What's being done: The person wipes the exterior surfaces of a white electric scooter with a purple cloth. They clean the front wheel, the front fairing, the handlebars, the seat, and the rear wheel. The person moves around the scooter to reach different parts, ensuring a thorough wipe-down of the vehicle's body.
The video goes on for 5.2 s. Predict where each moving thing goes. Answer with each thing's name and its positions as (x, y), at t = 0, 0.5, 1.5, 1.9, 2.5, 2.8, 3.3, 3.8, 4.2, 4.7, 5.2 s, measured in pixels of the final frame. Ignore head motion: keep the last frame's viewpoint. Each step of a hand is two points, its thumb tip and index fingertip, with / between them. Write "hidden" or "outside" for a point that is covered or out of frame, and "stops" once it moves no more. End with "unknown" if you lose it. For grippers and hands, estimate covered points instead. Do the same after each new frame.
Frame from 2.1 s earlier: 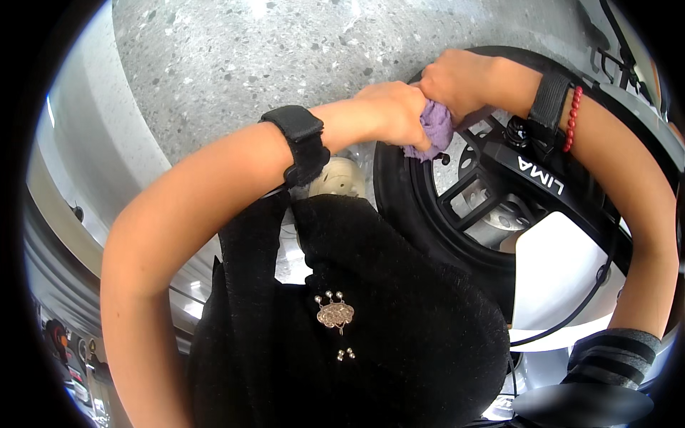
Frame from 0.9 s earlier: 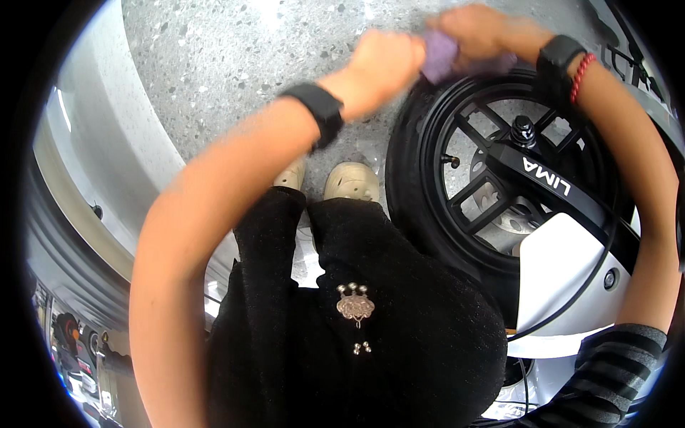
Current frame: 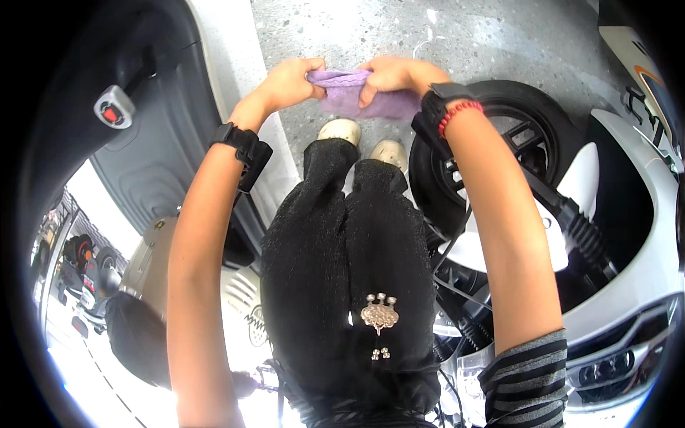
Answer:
purple cloth: (353, 93) (397, 211) outside hidden hidden hidden hidden hidden hidden hidden (605, 420)
left hand: (324, 91)/(320, 79) (335, 189)/(380, 146) outside unknown
right hand: (360, 105)/(355, 89) (435, 208)/(372, 169) outside unknown

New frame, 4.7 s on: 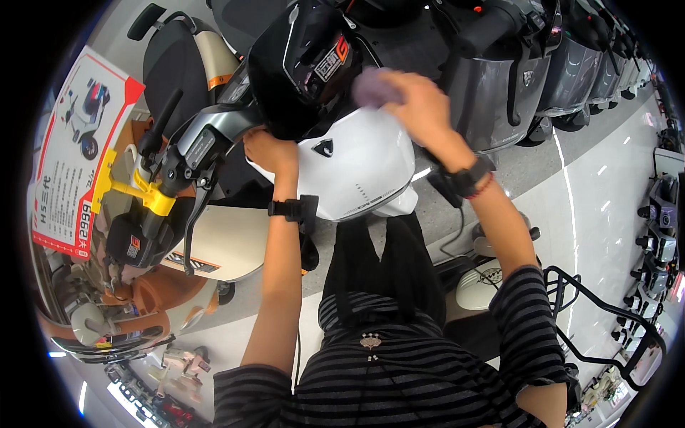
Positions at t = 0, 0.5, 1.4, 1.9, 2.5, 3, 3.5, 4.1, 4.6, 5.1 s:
purple cloth: (374, 89) (379, 85) (361, 36) (316, 181) (335, 22) (268, 121) (377, 64) (347, 167) (321, 155) (376, 81)
left hand: (279, 124)/(268, 126) (279, 134)/(259, 128) (277, 145)/(243, 141) (313, 172)/(306, 150) (285, 127)/(274, 136) (307, 123)/(294, 122) (287, 123)/(273, 128) (287, 129)/(272, 136) (286, 125)/(268, 125) (286, 128)/(264, 128)
right hand: (391, 105)/(384, 79) (377, 91)/(364, 82) (363, 30)/(358, 7) (343, 182)/(318, 162) (313, 18)/outside (305, 143)/(277, 126) (382, 75)/(369, 28) (361, 181)/(344, 153) (343, 173)/(324, 150) (370, 86)/(362, 69)

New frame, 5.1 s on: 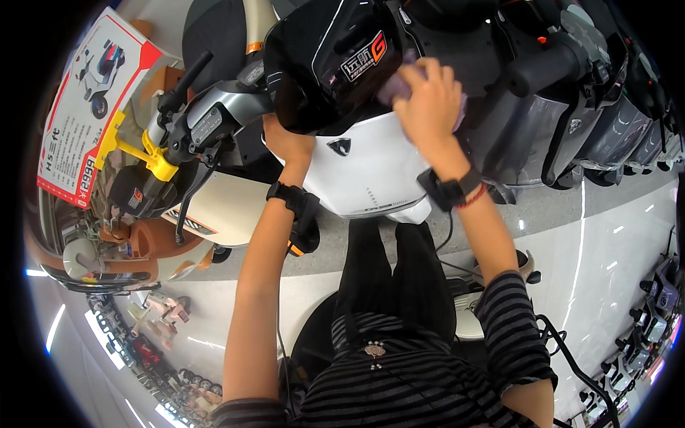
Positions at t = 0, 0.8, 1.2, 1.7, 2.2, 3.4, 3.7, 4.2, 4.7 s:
purple cloth: (412, 88) (416, 88) (399, 104) (384, 187) (446, 122) (437, 129) (437, 153) (432, 226) (421, 173)
left hand: (308, 114)/(286, 108) (303, 116)/(287, 112) (303, 113)/(284, 107) (300, 99)/(284, 93) (368, 173)/(357, 150) (435, 168)/(445, 145) (429, 190)/(442, 169) (409, 253)/(408, 222) (413, 198)/(404, 172)
right hand: (404, 91)/(399, 71) (414, 92)/(408, 71) (394, 118)/(394, 95) (385, 180)/(388, 157) (458, 107)/(479, 91) (440, 124)/(441, 120) (438, 154)/(441, 154) (441, 213)/(446, 214) (420, 173)/(441, 161)

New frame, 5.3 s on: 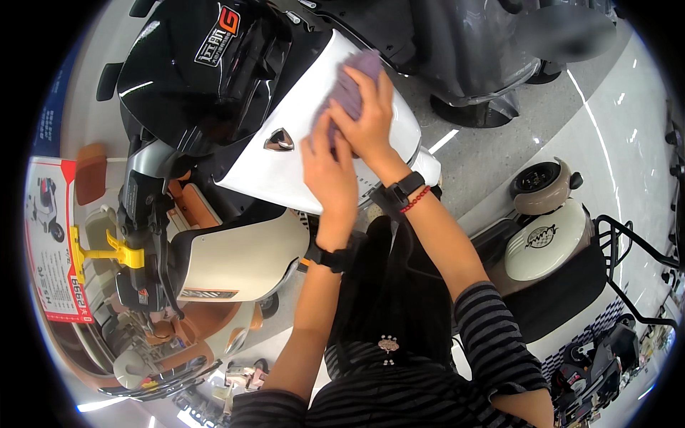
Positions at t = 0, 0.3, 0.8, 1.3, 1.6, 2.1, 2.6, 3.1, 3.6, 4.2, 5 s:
purple cloth: (349, 94) (403, 156) (392, 123) (407, 184) (390, 215) (313, 160) (385, 244) (260, 170) (317, 205) (275, 196) (328, 186)
left hand: (341, 136)/(329, 115) (396, 175)/(396, 158) (374, 161)/(368, 145) (388, 207)/(388, 196) (379, 234)/(376, 223) (302, 187)/(292, 177) (374, 247)/(371, 241) (302, 204)/(285, 200) (349, 214)/(334, 209) (312, 218)/(298, 212) (342, 208)/(337, 202)
right hand: (333, 105)/(350, 73) (401, 152)/(415, 138) (379, 125)/(398, 97) (395, 187)/(411, 173) (386, 209)/(400, 192) (306, 164)/(317, 147) (383, 234)/(385, 222) (274, 180)/(252, 173) (329, 220)/(315, 214) (281, 198)/(261, 195) (323, 204)/(317, 196)

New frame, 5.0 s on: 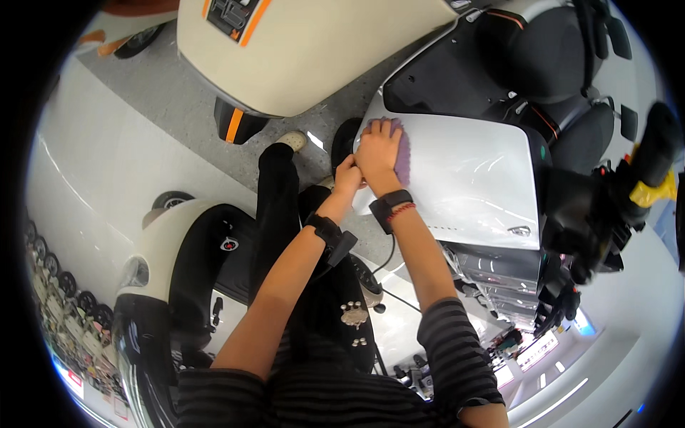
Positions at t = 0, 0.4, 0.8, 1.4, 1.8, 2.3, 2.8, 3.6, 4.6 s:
purple cloth: (392, 153) (371, 161) (453, 133) (349, 189) (386, 178) (340, 235) (353, 182) (341, 144) (308, 121)
left hand: (365, 169)/(368, 160) (370, 182)/(368, 167) (440, 150)/(431, 140) (350, 195)/(346, 196) (389, 216)/(384, 200) (334, 229)/(328, 216) (336, 225)/(338, 181) (352, 154)/(338, 92) (109, 105)/(111, 51)
right hand: (365, 143)/(371, 132) (354, 155)/(358, 147) (439, 121)/(456, 104) (345, 192)/(344, 182) (392, 192)/(391, 177) (346, 221)/(351, 212) (377, 182)/(380, 170) (340, 225)/(387, 146) (491, 153)/(459, 117)

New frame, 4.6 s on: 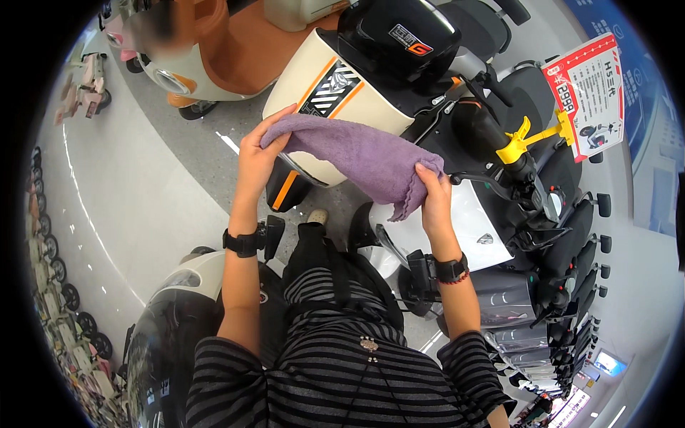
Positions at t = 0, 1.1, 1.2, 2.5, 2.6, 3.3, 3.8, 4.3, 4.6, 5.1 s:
purple cloth: (362, 156) (324, 212) (336, 217) (479, 33) (461, 9) (444, 33) (431, 19) (421, 13) (424, 16) (413, 15)
left hand: (291, 131)/(295, 112) (337, 201)/(346, 173) (343, 209)/(351, 179) (328, 153)/(332, 157) (339, 153)/(341, 155) (437, 5)/outside (431, 3)/(434, 3) outside outside/(424, 2) outside/(417, 2)
right hand: (420, 164)/(412, 159) (353, 191)/(350, 165) (371, 164)/(373, 144) (466, 26)/(498, 26) (425, 15)/(463, 13) (389, 18)/(429, 8) (402, 20)/(444, 6) (409, 21)/(432, 1) (414, 26)/(437, 5) (407, 24)/(431, 2)

